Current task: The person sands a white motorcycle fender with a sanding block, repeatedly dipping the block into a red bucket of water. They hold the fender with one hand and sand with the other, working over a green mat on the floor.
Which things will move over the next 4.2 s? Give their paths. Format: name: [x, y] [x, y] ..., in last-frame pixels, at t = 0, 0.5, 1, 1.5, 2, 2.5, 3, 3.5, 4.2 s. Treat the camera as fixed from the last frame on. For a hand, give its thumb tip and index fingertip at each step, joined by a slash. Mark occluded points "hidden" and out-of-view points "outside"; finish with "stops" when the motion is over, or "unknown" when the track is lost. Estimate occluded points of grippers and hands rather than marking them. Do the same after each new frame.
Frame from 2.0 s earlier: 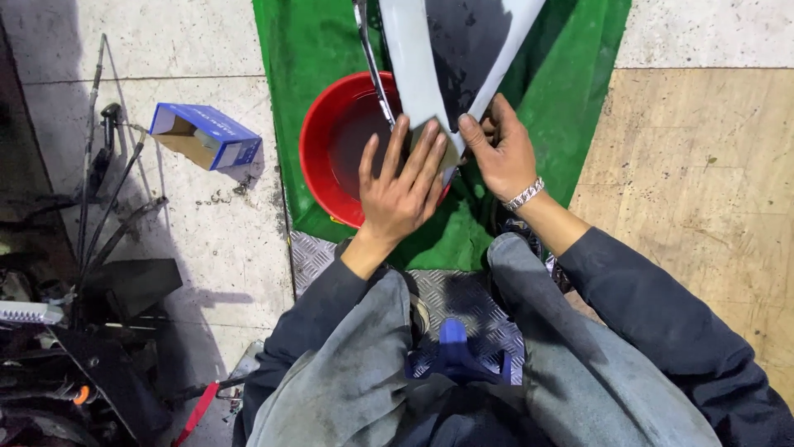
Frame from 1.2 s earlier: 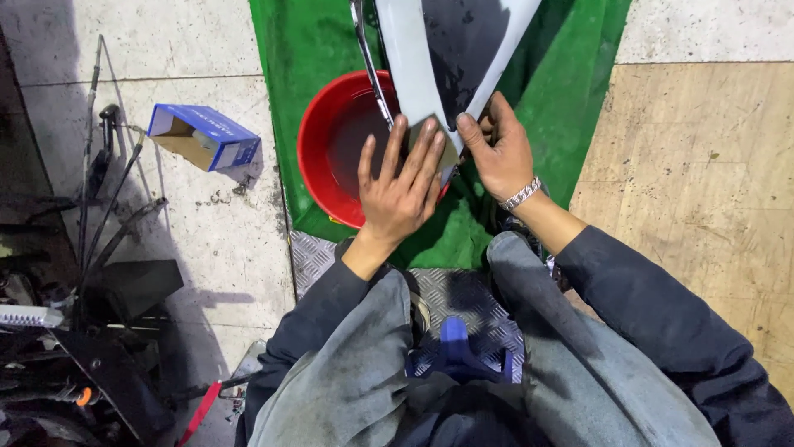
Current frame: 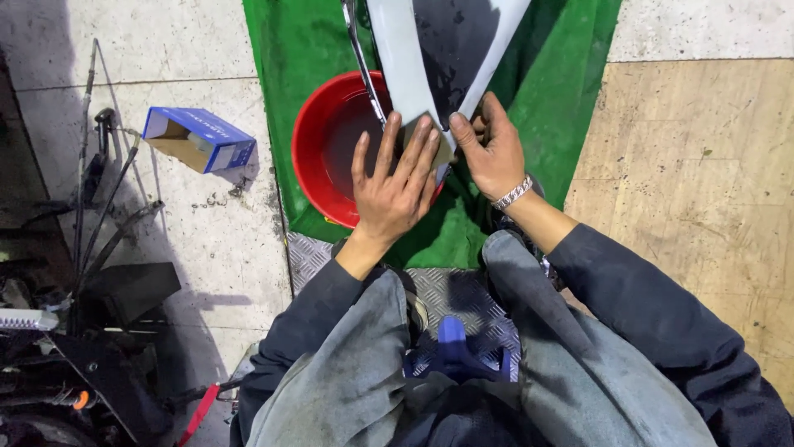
olive sanding block: [427, 143] [424, 134] [422, 147] [424, 161] [421, 161] [413, 165] [400, 144] [407, 152] [415, 155]
left hand: [435, 166]/[440, 127] [434, 163]/[439, 123] [431, 172]/[438, 135] [430, 182]/[438, 145] [431, 181]/[437, 145] [418, 184]/[425, 153] [408, 169]/[417, 137] [413, 170]/[427, 142] [421, 166]/[436, 140]
right hand: [454, 118]/[467, 118] [449, 119]/[465, 121] [447, 119]/[467, 124] [448, 119]/[466, 125] [447, 118]/[467, 125] [448, 119]/[462, 114] [448, 121]/[459, 107] stops

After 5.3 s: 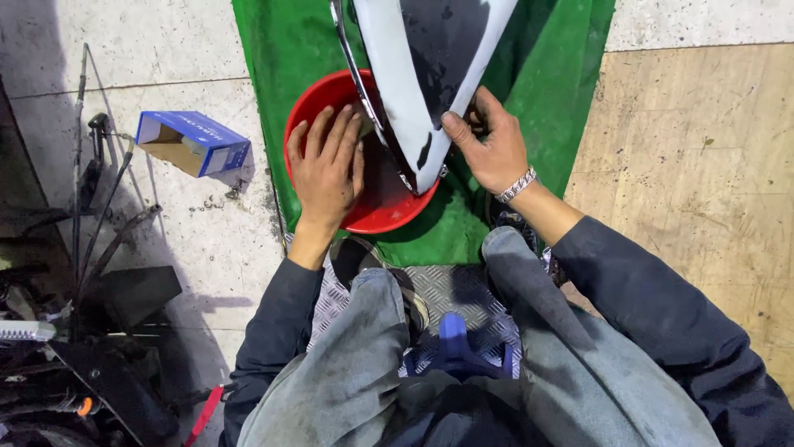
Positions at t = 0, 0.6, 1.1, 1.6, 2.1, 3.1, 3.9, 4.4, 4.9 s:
olive sanding block: [349, 128] [350, 136] [414, 155] [406, 143] [408, 146] [410, 137] [411, 145] [410, 133] [412, 132]
left hand: [362, 141]/[363, 114] [355, 140]/[352, 104] [442, 186]/[439, 143] [442, 200]/[425, 155] [447, 196]/[429, 152] [444, 185]/[432, 144] [443, 192]/[432, 151] [445, 180]/[435, 141] [445, 182]/[436, 144]
right hand: [438, 117]/[460, 122] [444, 117]/[458, 92] [446, 117]/[457, 102] [444, 118]/[457, 107] [448, 115]/[461, 111] [448, 114]/[457, 102] [450, 114]/[457, 99] stops

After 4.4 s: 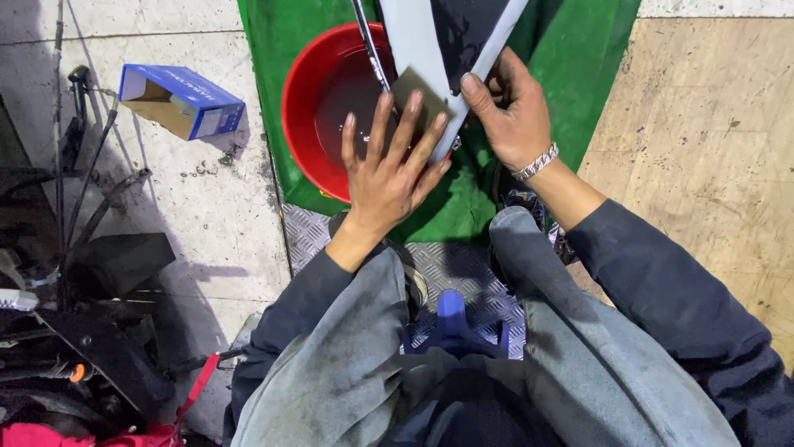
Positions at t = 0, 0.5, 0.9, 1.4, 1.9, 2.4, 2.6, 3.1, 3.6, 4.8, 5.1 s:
olive sanding block: [417, 102] [419, 100] [418, 115] [416, 106] [420, 101] [420, 97] [421, 91] [419, 101] [416, 105] [423, 82] [417, 118]
left hand: [452, 156]/[444, 111] [452, 158]/[444, 115] [446, 169]/[438, 126] [446, 161]/[439, 117] [451, 156]/[442, 113] [454, 162]/[440, 112] [455, 163]/[440, 112] [455, 168]/[440, 118] [452, 169]/[437, 121] [458, 150]/[447, 102] [447, 173]/[438, 129]

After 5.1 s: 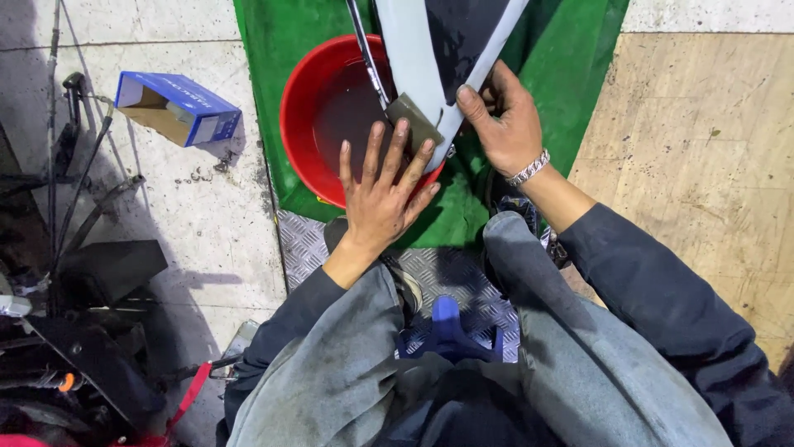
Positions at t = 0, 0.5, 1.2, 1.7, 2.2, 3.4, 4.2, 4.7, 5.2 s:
olive sanding block: [413, 124] [412, 123] [414, 96] [414, 96] [415, 103] [420, 89] [421, 103] [418, 81] [410, 83]
left hand: [443, 178]/[433, 135] [443, 176]/[433, 133] [451, 162]/[436, 114] [451, 159]/[434, 113] [451, 165]/[433, 118] [459, 155]/[443, 106] [458, 161]/[441, 114] [463, 150]/[440, 98] [487, 155]/[441, 91]

